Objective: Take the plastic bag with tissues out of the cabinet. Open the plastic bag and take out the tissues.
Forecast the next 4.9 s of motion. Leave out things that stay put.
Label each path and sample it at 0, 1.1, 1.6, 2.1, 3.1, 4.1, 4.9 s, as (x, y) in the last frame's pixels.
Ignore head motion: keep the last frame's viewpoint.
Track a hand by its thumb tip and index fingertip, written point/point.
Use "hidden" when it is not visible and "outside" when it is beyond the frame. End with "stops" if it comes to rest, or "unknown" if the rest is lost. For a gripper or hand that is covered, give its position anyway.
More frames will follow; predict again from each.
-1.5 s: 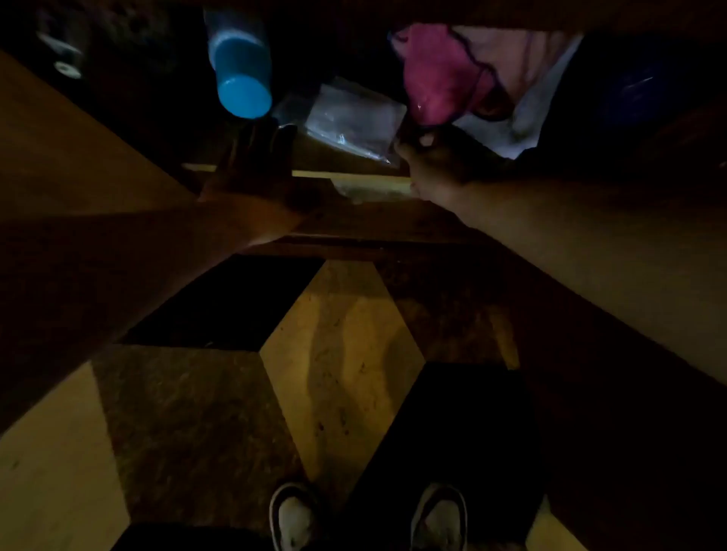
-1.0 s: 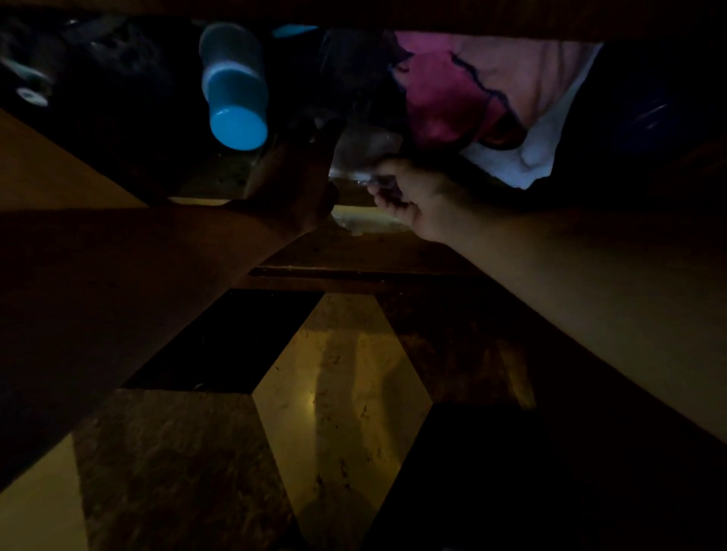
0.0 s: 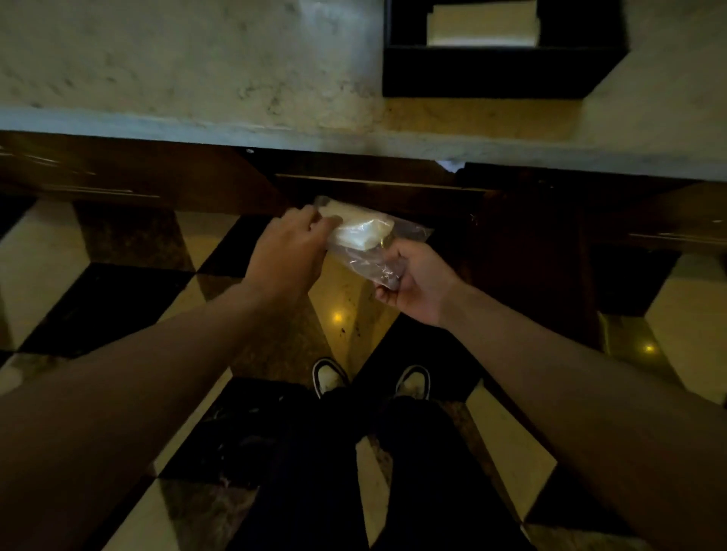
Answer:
clear plastic zip bag: (368, 239) outside outside outside outside outside outside
stack of white tissues: (356, 227) outside outside outside outside outside outside
left hand: (321, 244)/(330, 213) outside outside outside outside outside outside
right hand: (380, 257)/(366, 253) outside outside outside outside outside outside

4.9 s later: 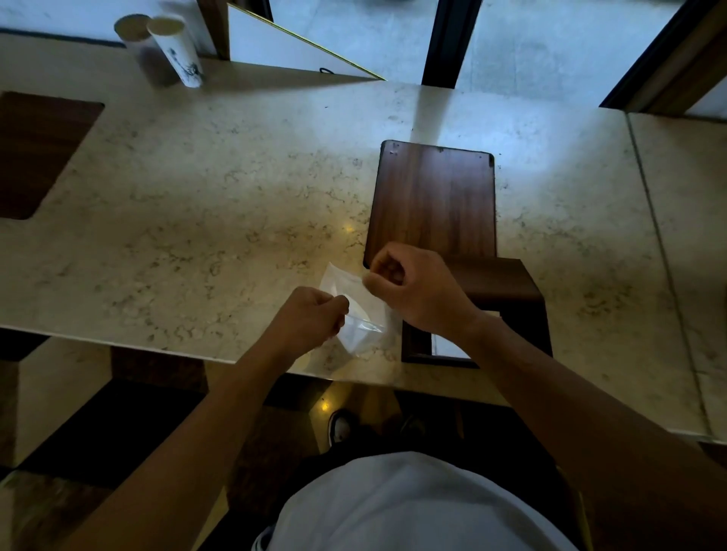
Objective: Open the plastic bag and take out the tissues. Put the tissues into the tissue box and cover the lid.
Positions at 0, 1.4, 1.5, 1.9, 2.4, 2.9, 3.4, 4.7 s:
clear plastic zip bag: (356, 309) (361, 281) (362, 285) (359, 291) (357, 285) (329, 287) (322, 304) (340, 301)
stack of white tissues: (354, 325) (334, 282) (335, 283) (344, 289) (357, 282) (417, 251) (417, 259) (429, 307)
left hand: (344, 303)/(343, 327) (331, 284)/(338, 273) (335, 285)/(341, 272) (342, 294)/(348, 278) (336, 286)/(339, 285) (304, 304)/(308, 300) (328, 328)/(317, 336) (412, 304)/(413, 294)
right hand: (367, 274)/(372, 280) (391, 275)/(387, 283) (389, 279)/(382, 286) (377, 286)/(378, 281) (390, 273)/(386, 274) (439, 240)/(443, 247) (440, 249)/(443, 259) (464, 305)/(452, 303)

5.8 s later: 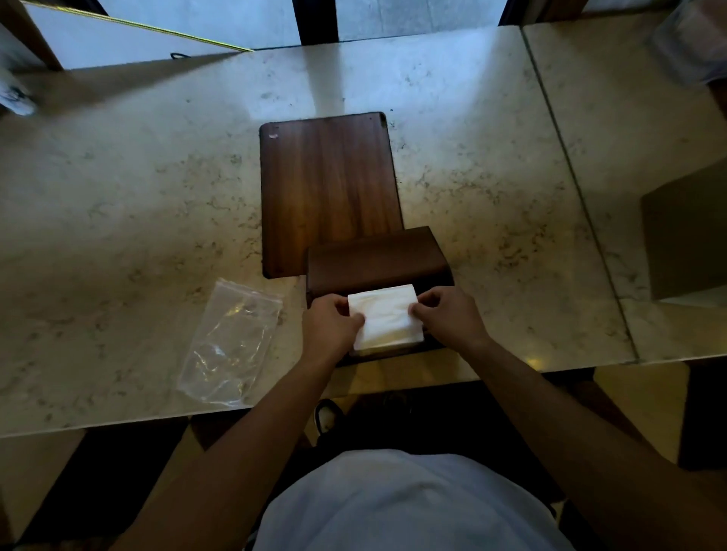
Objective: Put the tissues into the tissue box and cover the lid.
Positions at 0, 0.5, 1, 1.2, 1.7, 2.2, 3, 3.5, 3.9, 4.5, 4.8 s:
dark brown tissue box with flap lid: (382, 292) (382, 292) (382, 292) (382, 292) (382, 300) (375, 297) (366, 309) (372, 317) stops
left hand: (361, 312)/(356, 309) (359, 317)/(349, 325) (353, 307)/(347, 318) (330, 284)/(331, 283) (312, 276)/(307, 278) (307, 271)/(302, 269) (274, 281)/(285, 290) (291, 322)/(294, 312) (293, 323)/(297, 315) (293, 268)/(291, 293) (299, 277)/(302, 302)
right hand: (412, 304)/(414, 307) (411, 307)/(419, 314) (417, 293)/(430, 312) (436, 251)/(436, 266) (436, 254)/(435, 253) (429, 264)/(434, 257) (453, 236)/(444, 252) (452, 298)/(446, 307) (443, 300)/(449, 325) (423, 249)/(438, 293) (424, 264)/(433, 299)

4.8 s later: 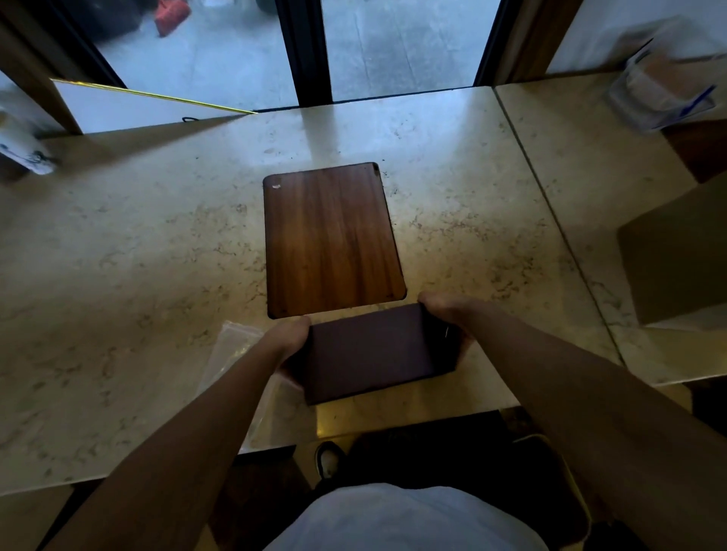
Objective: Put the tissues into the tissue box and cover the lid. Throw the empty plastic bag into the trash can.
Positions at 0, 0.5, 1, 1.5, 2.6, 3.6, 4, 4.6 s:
clear plastic zip bag: (261, 398) (261, 398) (261, 398) (261, 398) (261, 398) (227, 387) (211, 393) (191, 363)
dark brown tissue box with flap lid: (376, 352) (373, 349) (375, 308) (369, 339) (368, 345) stops
left hand: (304, 317)/(306, 341) (306, 314)/(309, 337) (292, 290)/(299, 300) (306, 348)/(297, 329) (265, 329)/(264, 321) (209, 373)/(198, 365) (200, 381)/(202, 389) (176, 359)/(187, 349)
right hand: (422, 300)/(432, 333) (423, 295)/(427, 323) (425, 253)/(438, 269) (434, 328)/(440, 317) (387, 305)/(393, 280) (250, 384)/(272, 362) (252, 375)/(253, 380) (256, 331)/(247, 332)

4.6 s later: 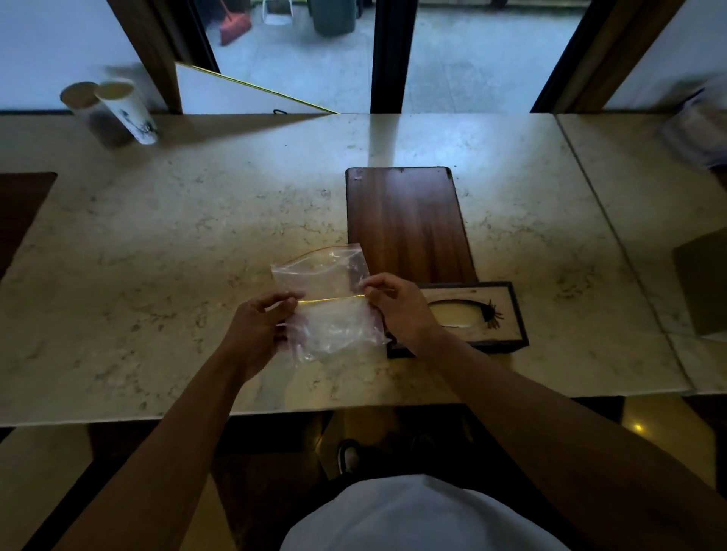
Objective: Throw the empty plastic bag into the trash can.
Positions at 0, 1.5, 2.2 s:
clear plastic zip bag: (327, 301) outside outside
left hand: (294, 304)/(305, 297) (628, 370)/(631, 370) (712, 485)/(711, 487)
right hand: (370, 288)/(361, 287) (673, 408)/(665, 404) outside

